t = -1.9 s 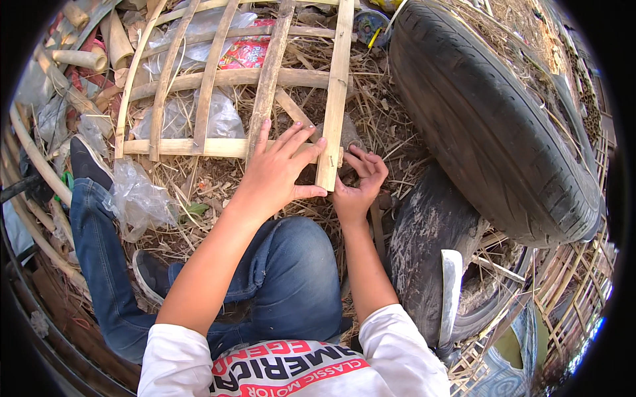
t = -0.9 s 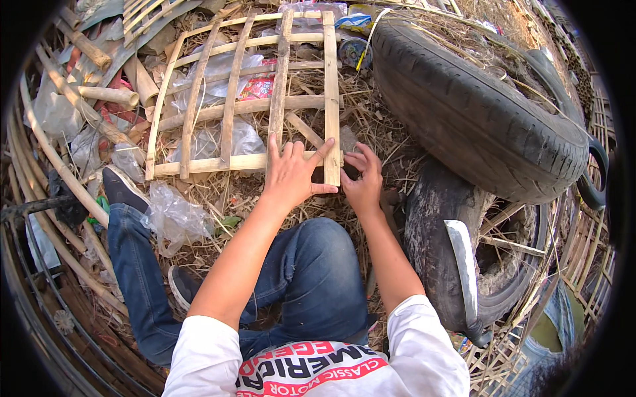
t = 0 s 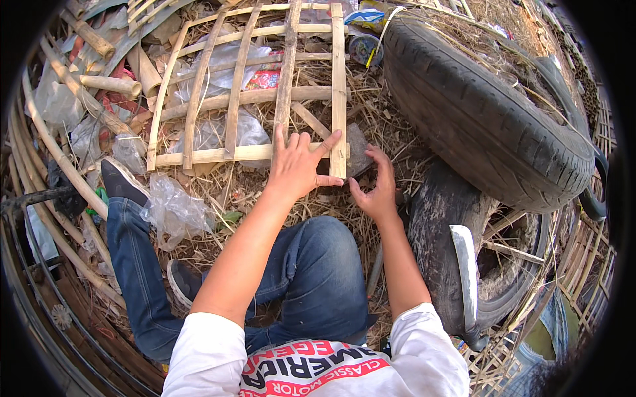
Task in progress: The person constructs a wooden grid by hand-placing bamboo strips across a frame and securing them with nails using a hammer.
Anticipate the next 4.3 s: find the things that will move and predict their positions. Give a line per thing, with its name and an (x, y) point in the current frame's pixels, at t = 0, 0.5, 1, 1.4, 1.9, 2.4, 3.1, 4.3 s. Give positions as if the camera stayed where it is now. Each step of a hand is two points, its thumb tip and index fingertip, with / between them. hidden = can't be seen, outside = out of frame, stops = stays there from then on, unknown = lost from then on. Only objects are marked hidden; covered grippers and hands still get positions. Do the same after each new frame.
bamboo lattice grid: (253, 84) (253, 85) (256, 97) stops
machete with black handle: (467, 278) (467, 278) (467, 278) (467, 278) (467, 278) (468, 260) (491, 262) (491, 262)
left hand: (342, 184)/(339, 131) (337, 182)/(335, 130) (300, 219)/(273, 155) (185, 244)/(142, 216) unknown
right hand: (355, 180)/(368, 149) (358, 207)/(373, 178) (383, 318)/(393, 307) (386, 314)/(392, 308) (396, 297)/(399, 293) (468, 314)/(488, 310) (398, 301)/(401, 295) (337, 335)/(356, 319)

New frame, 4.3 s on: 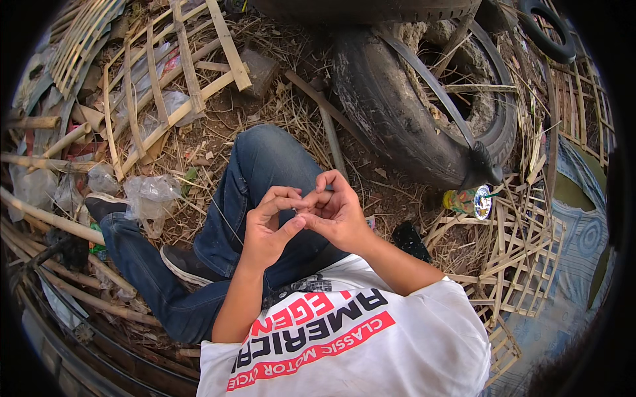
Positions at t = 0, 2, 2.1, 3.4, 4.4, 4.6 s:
wooden-handled hammer: (331, 134) (325, 115) (324, 110) (314, 72) (288, 35) (270, 48)
small metal nail: (299, 211) (244, 71) (246, 72) (247, 77) (248, 67) (250, 65)
left hand: (306, 222)/(304, 204) (246, 73)/(240, 72) (246, 74)/(240, 73) (249, 79)/(240, 77) (250, 69)/(243, 71) (252, 69)/(244, 71)
right hand: (301, 215)/(314, 190) (340, 171)/(343, 159) (338, 166)/(341, 154) (316, 124)/(327, 117) (324, 77)/(323, 47) (312, 73)/(299, 45)

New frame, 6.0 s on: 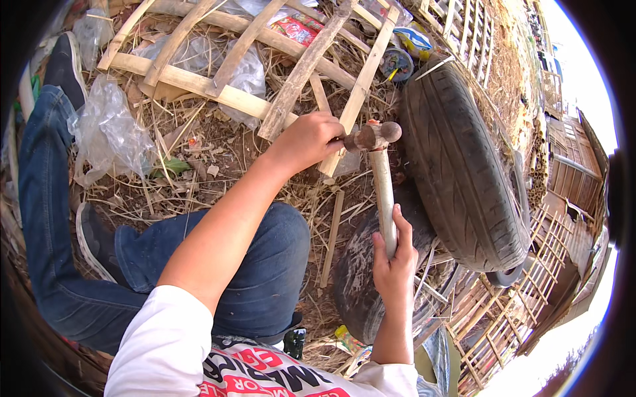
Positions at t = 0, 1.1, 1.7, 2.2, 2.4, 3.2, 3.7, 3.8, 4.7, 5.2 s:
wooden-handled hammer: (382, 177) (384, 177) (385, 187) (382, 178) (380, 175) (394, 170) (383, 181) (406, 182) (402, 182) (407, 180)
left hand: (339, 146)/(338, 137) (344, 146)/(334, 141) (345, 150)/(338, 135) (331, 187)/(339, 129) (331, 183)/(336, 135) (336, 182)/(341, 132) (336, 181)/(343, 131) (338, 180)/(344, 130) (341, 183)/(348, 129) (339, 176)/(346, 123)
right hand: (378, 235)/(395, 209) (381, 236)/(401, 206) (375, 242)/(397, 217) (374, 233)/(394, 205) (376, 231)/(395, 204) (383, 236)/(404, 207) (374, 236)/(394, 212) (382, 239)/(406, 217) stops

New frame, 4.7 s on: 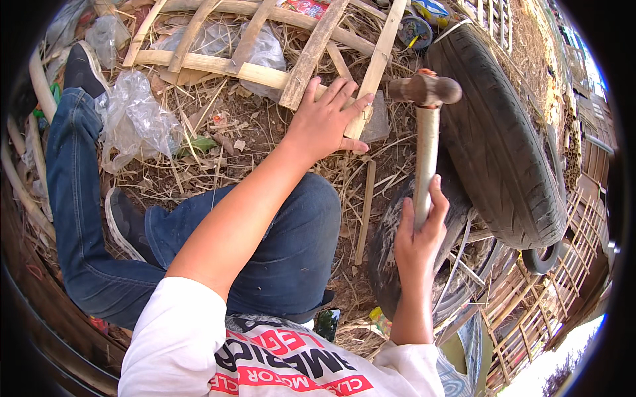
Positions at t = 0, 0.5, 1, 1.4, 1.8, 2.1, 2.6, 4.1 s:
wooden-handled hammer: (427, 141) (432, 138) (404, 147) (435, 137) (412, 140) (403, 135) (398, 133) (423, 126)
left hand: (368, 150)/(369, 94) (365, 143)/(367, 89) (362, 152)/(363, 97) (365, 155)/(370, 93) (339, 149)/(348, 73) (313, 136)/(321, 85) (318, 98)/(328, 81) (322, 94)/(333, 81)
right hand: (410, 201)/(435, 174) (415, 201)/(437, 175) (396, 207)/(416, 180) (415, 201)/(441, 176) (402, 191)/(409, 185) (399, 183)/(411, 170) (399, 180)/(410, 164) (417, 177)/(426, 161)

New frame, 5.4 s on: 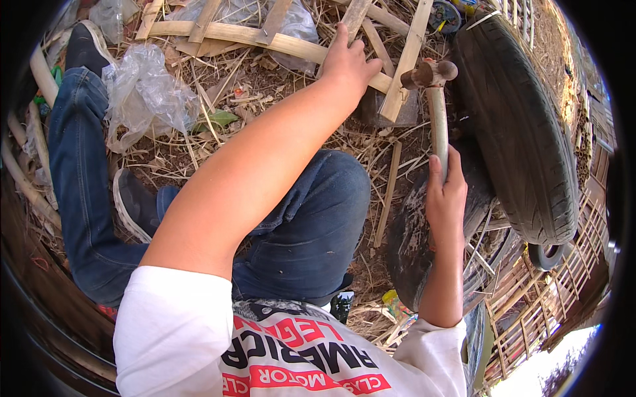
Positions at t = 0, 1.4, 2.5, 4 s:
bamboo lattice grid: (298, 16) (300, 30) (301, 41) outside
wooden-handled hammer: (437, 114) (454, 121) (439, 124) (435, 170)
left hand: (356, 79)/(367, 66) (353, 87)/(375, 63) (363, 72)/(370, 59) (351, 61)/(372, 48)
right hand: (436, 158)/(444, 146) (452, 167)/(458, 155) (444, 163)/(453, 152) (426, 207)/(430, 197)

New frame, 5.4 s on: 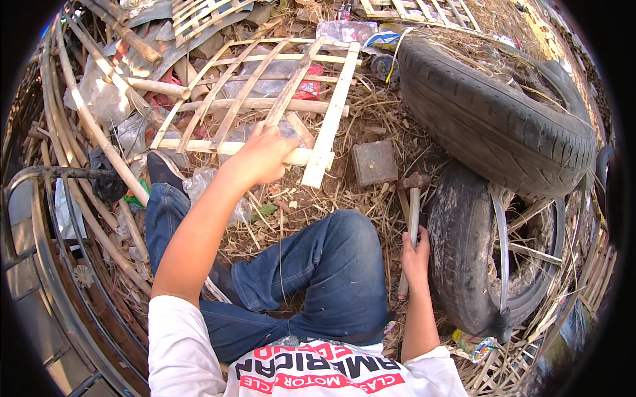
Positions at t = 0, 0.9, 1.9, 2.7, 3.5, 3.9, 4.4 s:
bamboo lattice grid: (263, 99) (237, 113) (119, 90) (277, 107) (310, 113) (313, 111) (318, 110)
wooden-handled hammer: (413, 218) (398, 231) (398, 231) (398, 231) hidden hidden hidden
gray stone block: (375, 163) (375, 163) (375, 163) (375, 163) (375, 163) (377, 156) (357, 146)
left hand: (271, 162)/(293, 147) (241, 178)/(247, 163) (134, 116)/(109, 114) (369, 193)/(354, 149) (370, 209)/(368, 178) (371, 205)/(374, 171) (373, 205)/(378, 170)
right hand: (406, 236)/(415, 227) (385, 231)/(410, 199) (280, 245)/(292, 184) (310, 212)/(325, 183) (375, 200)/(390, 188) (367, 200)/(379, 187) (364, 166)/(373, 152)

